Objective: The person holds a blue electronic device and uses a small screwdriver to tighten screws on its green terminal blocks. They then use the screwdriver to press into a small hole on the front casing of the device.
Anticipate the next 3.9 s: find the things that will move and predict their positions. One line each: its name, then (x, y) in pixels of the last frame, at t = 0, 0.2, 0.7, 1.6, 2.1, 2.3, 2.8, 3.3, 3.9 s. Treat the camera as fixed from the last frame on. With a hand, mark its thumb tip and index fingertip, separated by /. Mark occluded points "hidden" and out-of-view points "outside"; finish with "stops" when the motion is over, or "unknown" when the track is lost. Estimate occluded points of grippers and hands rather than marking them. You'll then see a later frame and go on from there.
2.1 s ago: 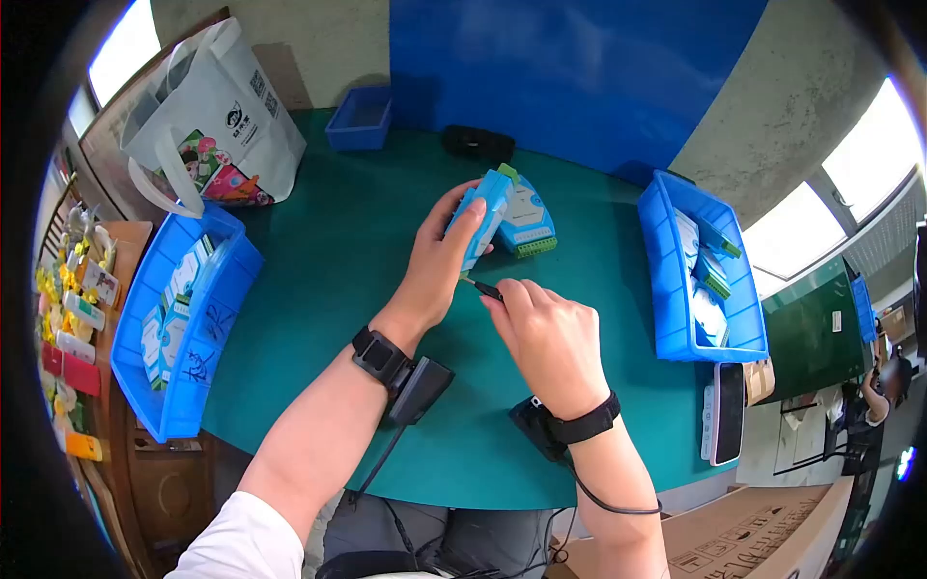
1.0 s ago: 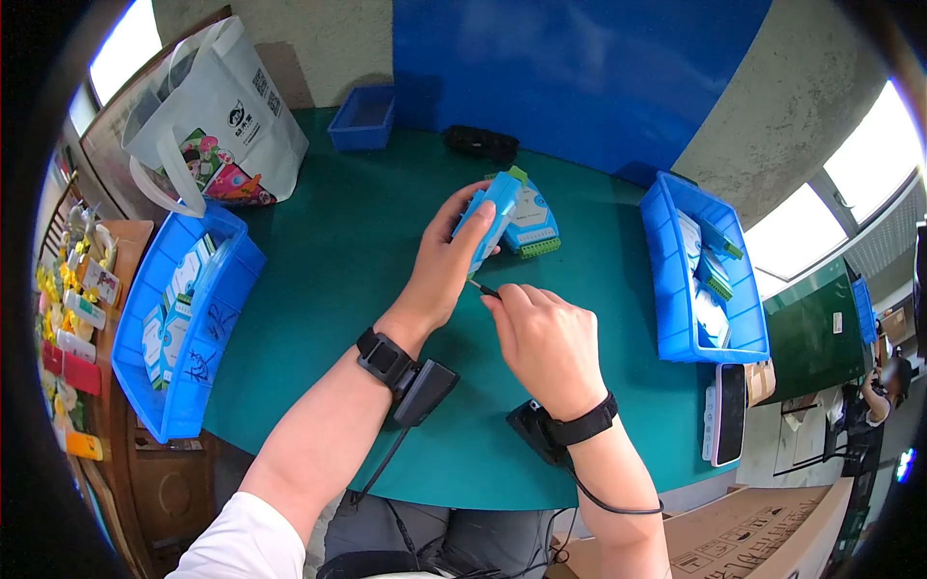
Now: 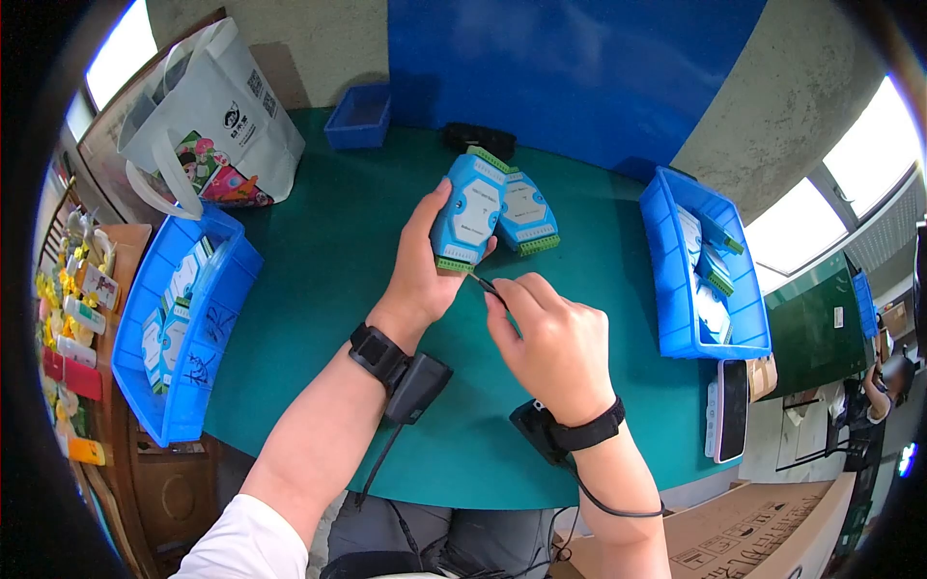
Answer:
blue electronic module with green terminals: (471, 210) (465, 208) (478, 214) (491, 221) (490, 220) (491, 216) (484, 215) (480, 214) (487, 219)
left hand: (438, 183)/(466, 186) (427, 182)/(464, 183) (441, 184)/(477, 190) (466, 191)/(492, 195) (472, 194)/(486, 186) (477, 197)/(486, 183) (462, 190)/(476, 182) (454, 189)/(475, 189) (468, 194)/(483, 189)

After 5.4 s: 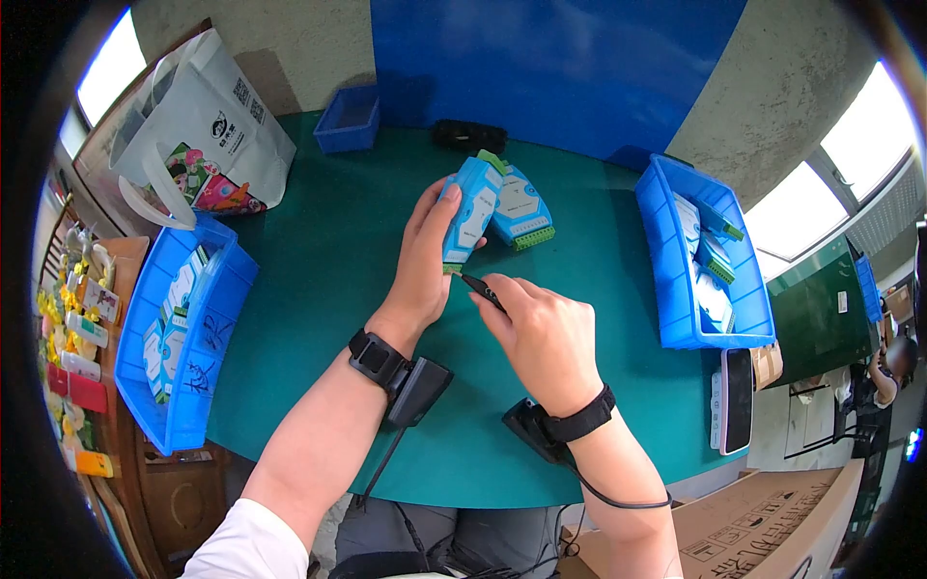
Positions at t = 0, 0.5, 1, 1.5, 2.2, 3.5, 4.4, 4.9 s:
small black screwdriver: (487, 294) (490, 301) (484, 279) (489, 271) (481, 269) (488, 282) (471, 281) (500, 297)
left hand: (448, 188)/(463, 179) (454, 189)/(468, 178) (418, 186)/(461, 184) (427, 190)/(458, 187) (438, 182)/(471, 183) (441, 188)/(470, 168) (447, 189)/(473, 174) (453, 193)/(476, 176)
right hand: (481, 298)/(503, 302) (477, 302)/(503, 318) (502, 289)/(493, 270) (510, 294)/(490, 274) (507, 304)/(488, 274) (495, 315)/(483, 281) (486, 326)/(479, 289) (487, 291)/(488, 290)

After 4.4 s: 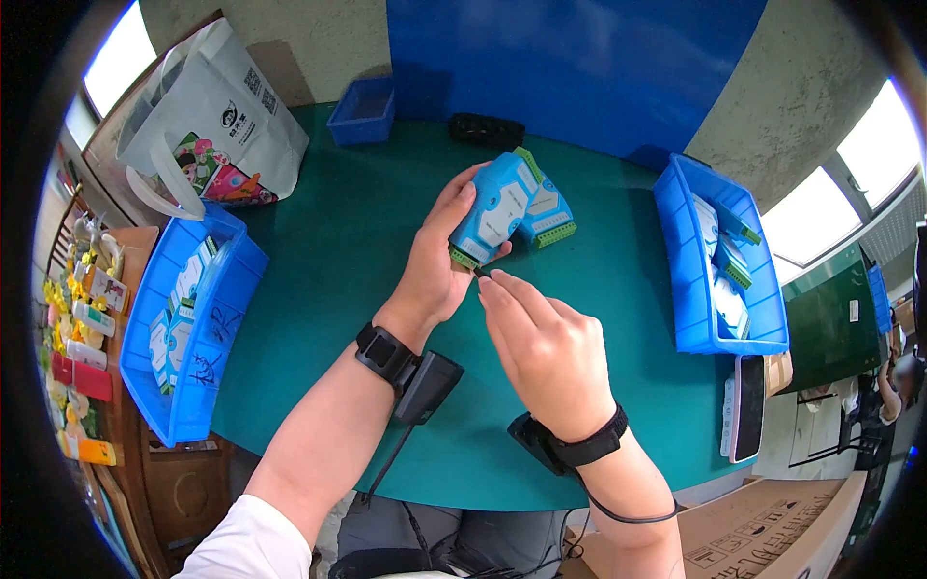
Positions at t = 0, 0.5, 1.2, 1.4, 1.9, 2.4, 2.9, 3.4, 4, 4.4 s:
blue electronic module with green terminals: (495, 208) (498, 211) (478, 201) (476, 199) (478, 201) (485, 205) (487, 206) stops
small black screwdriver: (487, 278) (516, 296) (515, 293) (510, 288) (493, 289) (501, 293) (509, 297) (513, 304) (512, 298) (513, 296)
left hand: (464, 183)/(490, 168) (470, 187)/(494, 170) (446, 179)/(473, 159) (442, 178)/(470, 158) (443, 181)/(474, 162) (451, 180)/(477, 161) (455, 181)/(483, 162) (457, 184)/(489, 164) stops
right hand: (502, 325)/(495, 287) (504, 289)/(504, 289) (507, 299)/(507, 273) (512, 297)/(507, 272) (516, 317)/(497, 280) (507, 314)/(503, 281) (499, 303)/(506, 284) (494, 306)/(493, 286) stops

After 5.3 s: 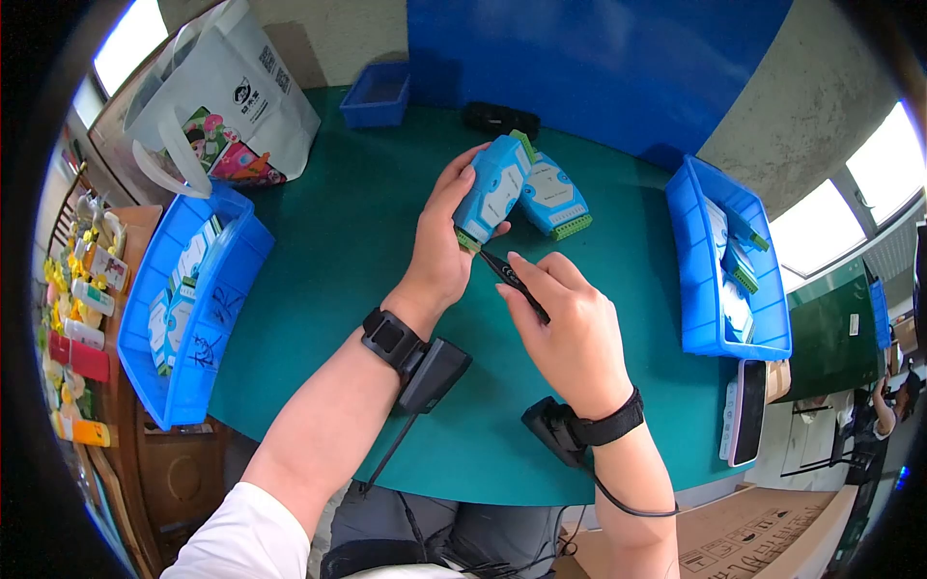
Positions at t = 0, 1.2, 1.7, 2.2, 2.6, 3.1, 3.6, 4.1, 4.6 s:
blue electronic module with green terminals: (492, 190) (507, 196) (511, 198) stops
left hand: (465, 168)/(487, 148) (483, 175)/(503, 153) (489, 179)/(510, 159) unknown
right hand: (509, 293)/(516, 262) (510, 285)/(522, 270) (506, 295)/(519, 279) (513, 284)/(527, 282) (509, 293)/(518, 279) (507, 287)/(522, 284) (507, 284)/(513, 284) (514, 278)/(512, 309) (515, 270)/(512, 318)

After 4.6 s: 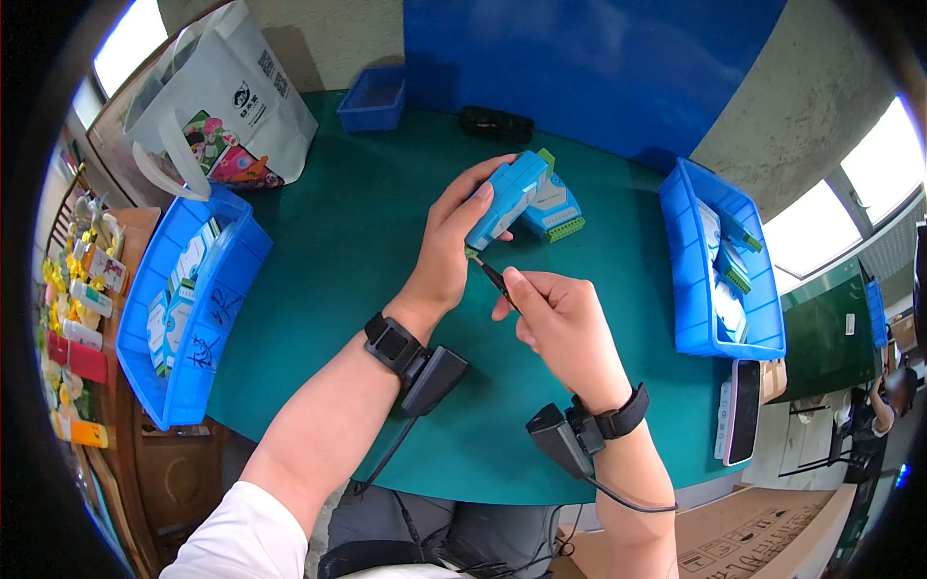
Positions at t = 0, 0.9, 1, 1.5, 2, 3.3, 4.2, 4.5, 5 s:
blue electronic module with green terminals: (508, 200) (486, 191) (488, 193) (498, 198) (500, 199) (510, 203) stops
small black screwdriver: (501, 285) (511, 284) (514, 283) (502, 271) (504, 262) (504, 273) (516, 281) (514, 285) (506, 271)
left hand: (485, 183)/(510, 160) (445, 171)/(477, 153) (447, 172)/(480, 156) (461, 171)/(492, 159) (473, 169)/(499, 155) (497, 184)/(508, 161) stops
right hand: (508, 272)/(505, 318) (504, 286)/(510, 270) (508, 282)/(512, 265) (513, 286)/(510, 270) (521, 283)/(514, 266) (509, 282)/(520, 280) (507, 281)/(521, 287) (507, 288)/(528, 291) (510, 278)/(529, 287)

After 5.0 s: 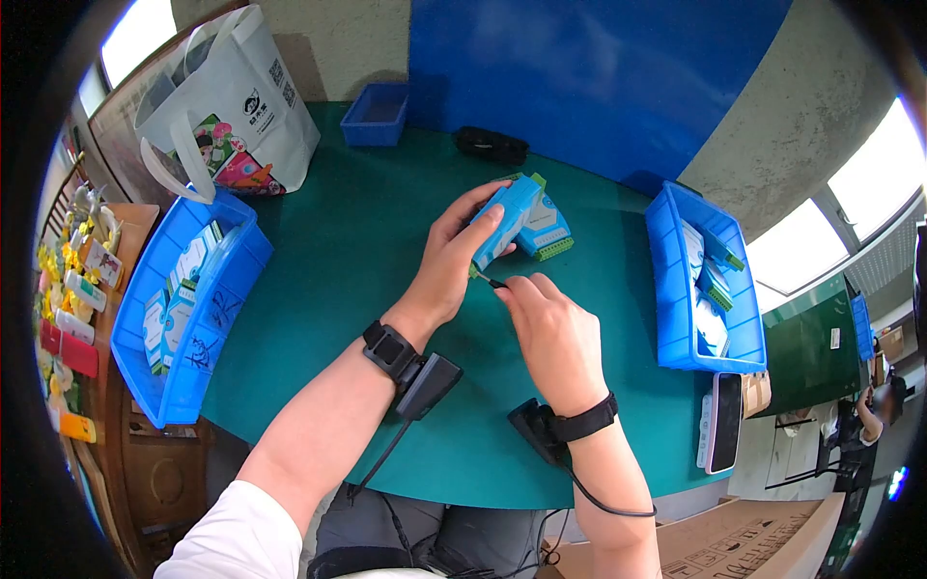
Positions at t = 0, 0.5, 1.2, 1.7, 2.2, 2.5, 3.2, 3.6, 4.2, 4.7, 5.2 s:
blue electronic module with green terminals: (505, 223) (509, 223) (511, 224) (507, 222) (510, 223) (511, 224) (509, 222) (510, 223) (510, 221) (505, 223) (480, 208)
small black screwdriver: (500, 287) (506, 298) (506, 301) (504, 294) (497, 291) (505, 304) (496, 292) (503, 302) (505, 303) (505, 306) (506, 294)
left hand: (495, 206)/(507, 184) (499, 210)/(511, 188) (502, 212)/(513, 189) (496, 208)/(509, 186) (503, 212)/(513, 188) (502, 213)/(515, 189) (503, 212)/(513, 188) (503, 213)/(512, 188) (501, 212)/(512, 184) (491, 208)/(507, 183) (442, 184)/(476, 170)
right hand: (503, 293)/(521, 301) (501, 305)/(519, 303) (497, 303)/(517, 302) (496, 300)/(521, 307) (498, 302)/(519, 315) (496, 306)/(515, 302) (494, 301)/(515, 314) (495, 306)/(514, 309) (492, 305)/(510, 307) (489, 308)/(501, 311) (508, 297)/(507, 283)

